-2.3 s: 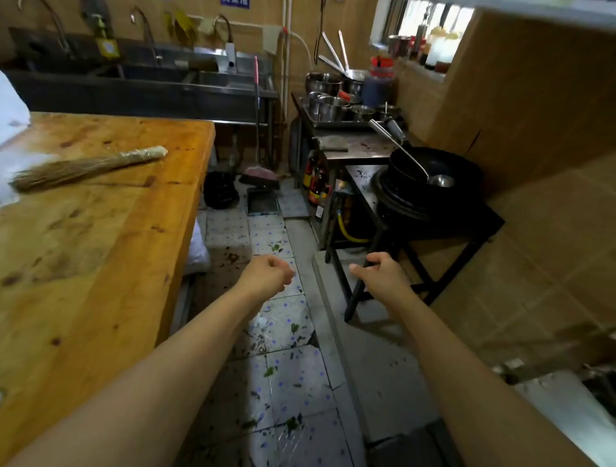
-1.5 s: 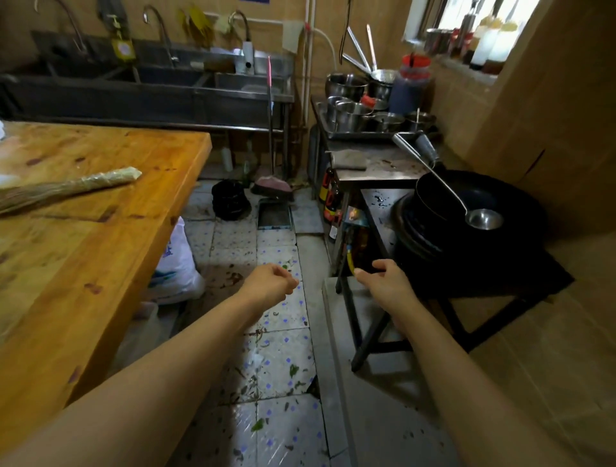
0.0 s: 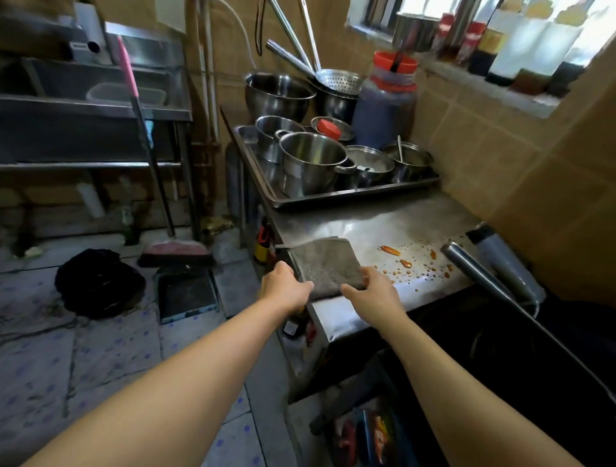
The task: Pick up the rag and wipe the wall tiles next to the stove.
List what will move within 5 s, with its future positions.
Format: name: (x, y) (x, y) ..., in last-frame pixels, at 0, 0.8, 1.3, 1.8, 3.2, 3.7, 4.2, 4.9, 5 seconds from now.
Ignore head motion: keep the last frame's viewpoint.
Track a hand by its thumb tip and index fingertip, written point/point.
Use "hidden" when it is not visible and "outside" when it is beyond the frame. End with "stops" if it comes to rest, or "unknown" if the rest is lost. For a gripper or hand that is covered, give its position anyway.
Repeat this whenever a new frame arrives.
gray cleaning rag: (325, 266) (318, 282) (384, 308) outside outside outside outside outside outside
left hand: (310, 279)/(291, 273) (299, 280)/(297, 274) (337, 309)/(353, 270) outside outside outside outside outside outside
right hand: (341, 281)/(358, 265) (346, 292)/(345, 288) (415, 310)/(408, 265) outside outside outside outside outside outside

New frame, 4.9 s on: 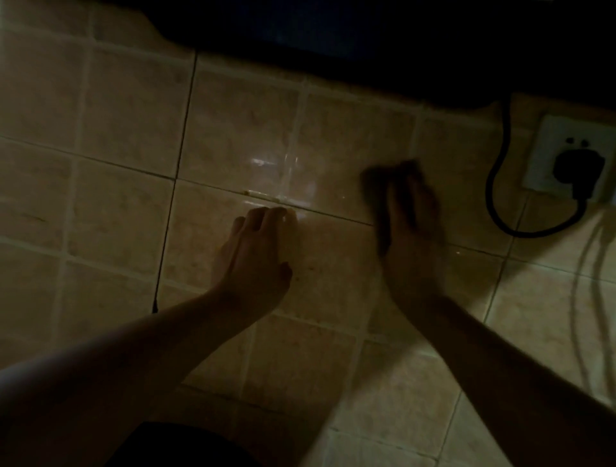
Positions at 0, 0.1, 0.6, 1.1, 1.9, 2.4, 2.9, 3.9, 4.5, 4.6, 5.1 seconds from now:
gray cleaning rag: (389, 197) (395, 167) (318, 161) (214, 202) (144, 135) (158, 226) (187, 243) (295, 343) (406, 318) (436, 298) (467, 294)
left hand: (287, 259)/(285, 199) (278, 247)/(276, 189) (228, 238)/(220, 179) (158, 248)/(153, 187) (91, 243)/(84, 184) (76, 310)/(79, 252) (121, 339)/(124, 281) (243, 358)/(243, 297) (331, 382)/(331, 314) (349, 381)/(351, 317) (377, 390)/(390, 332)
right hand: (382, 214)/(392, 179) (392, 190)/(405, 151) (320, 199)/(323, 152) (230, 234)/(208, 185) (154, 175)/(134, 118) (184, 251)/(153, 219) (210, 270)/(186, 234) (310, 349)/(291, 326) (421, 329)/(412, 307) (449, 312)/(441, 287) (480, 327)/(478, 286)

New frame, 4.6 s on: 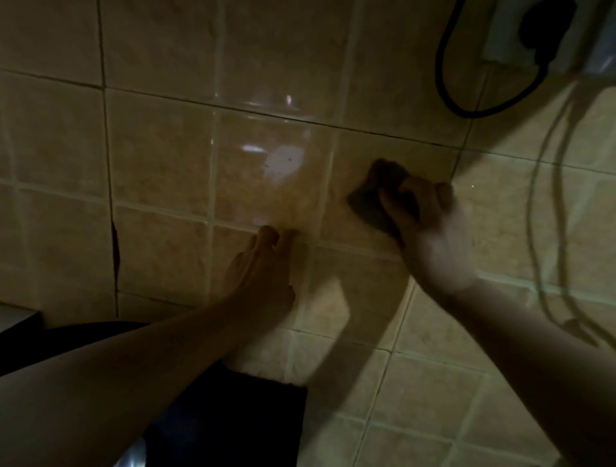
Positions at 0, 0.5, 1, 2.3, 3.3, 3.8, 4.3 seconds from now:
gray cleaning rag: (383, 197) (415, 192) (367, 258) (213, 298) (110, 263) (110, 271) (158, 294)
left hand: (295, 281)/(298, 223) (323, 289)/(336, 235) (291, 311)/(299, 265) (145, 287)/(147, 264) (60, 281)/(69, 262) (59, 298)/(67, 282) (103, 297)/(114, 285)
right hand: (395, 211)/(388, 186) (426, 224)/(428, 182) (370, 290)/(364, 252) (216, 303)/(204, 291) (116, 270)/(111, 264) (110, 275)/(116, 279) (157, 300)/(168, 303)

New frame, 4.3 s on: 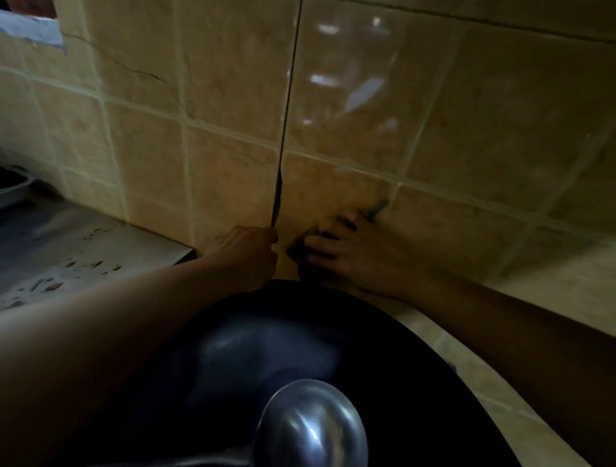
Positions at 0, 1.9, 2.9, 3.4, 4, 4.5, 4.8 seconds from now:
gray cleaning rag: (320, 252) (554, 329) (433, 335) (434, 330) (480, 356) (547, 385) (608, 314)
left hand: (274, 250)/(275, 237) (471, 314)/(458, 295) (433, 299)/(418, 301) (434, 293)/(416, 293) (448, 304)/(427, 310) (481, 315)/(461, 306) (544, 306)/(527, 268)
right hand: (325, 260)/(324, 261) (573, 349)/(545, 322) (443, 366)/(425, 345) (437, 355)/(417, 333) (478, 383)/(456, 359) (556, 409)/(525, 378) outside/(594, 299)

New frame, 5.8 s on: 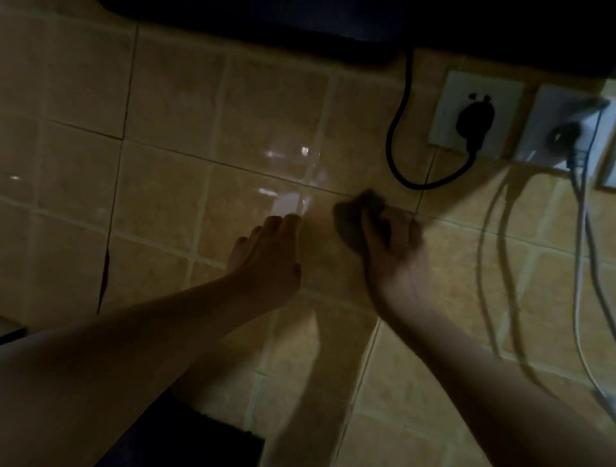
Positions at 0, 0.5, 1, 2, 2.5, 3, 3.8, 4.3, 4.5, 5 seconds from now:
gray cleaning rag: (363, 222) (370, 206) (489, 226) (514, 352) (428, 348) (350, 330) (350, 389) (415, 392) (464, 376) (519, 417)
left hand: (300, 257)/(301, 213) (305, 231)/(307, 180) (362, 262)/(381, 209) (375, 336)/(401, 287) (324, 327)/(345, 278) (287, 333)/(290, 291) (306, 383)/(303, 336) (364, 398)/(367, 346) (380, 403)/(391, 353) (415, 417)/(440, 366)
right hand: (370, 249)/(367, 216) (379, 227)/(378, 196) (478, 259)/(504, 219) (493, 392)/(518, 343) (423, 368)/(419, 329) (354, 339)/(340, 312) (357, 412)/(342, 380) (424, 410)/(414, 373) (461, 397)/(457, 359) (506, 435)/(511, 402)

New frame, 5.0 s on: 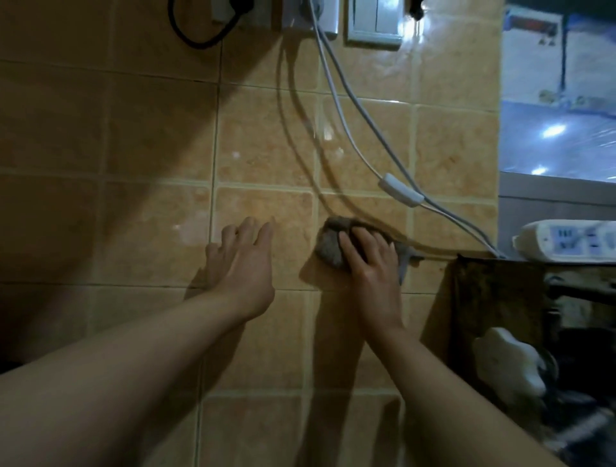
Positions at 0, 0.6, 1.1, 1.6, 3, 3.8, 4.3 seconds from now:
gray cleaning rag: (353, 246) (399, 248) (397, 266) (330, 277) (162, 280) (178, 434) (208, 453)
left hand: (260, 265)/(270, 208) (297, 296)/(308, 242) (280, 317)/(292, 260) (231, 338)/(244, 283) (148, 426)/(128, 364) outside/(118, 449) outside/(143, 426)
right hand: (350, 267)/(344, 234) (392, 262)/(395, 230) (386, 291)/(397, 247) (326, 293)/(327, 265) (171, 300)/(162, 260) outside/(145, 456) outside/(196, 435)

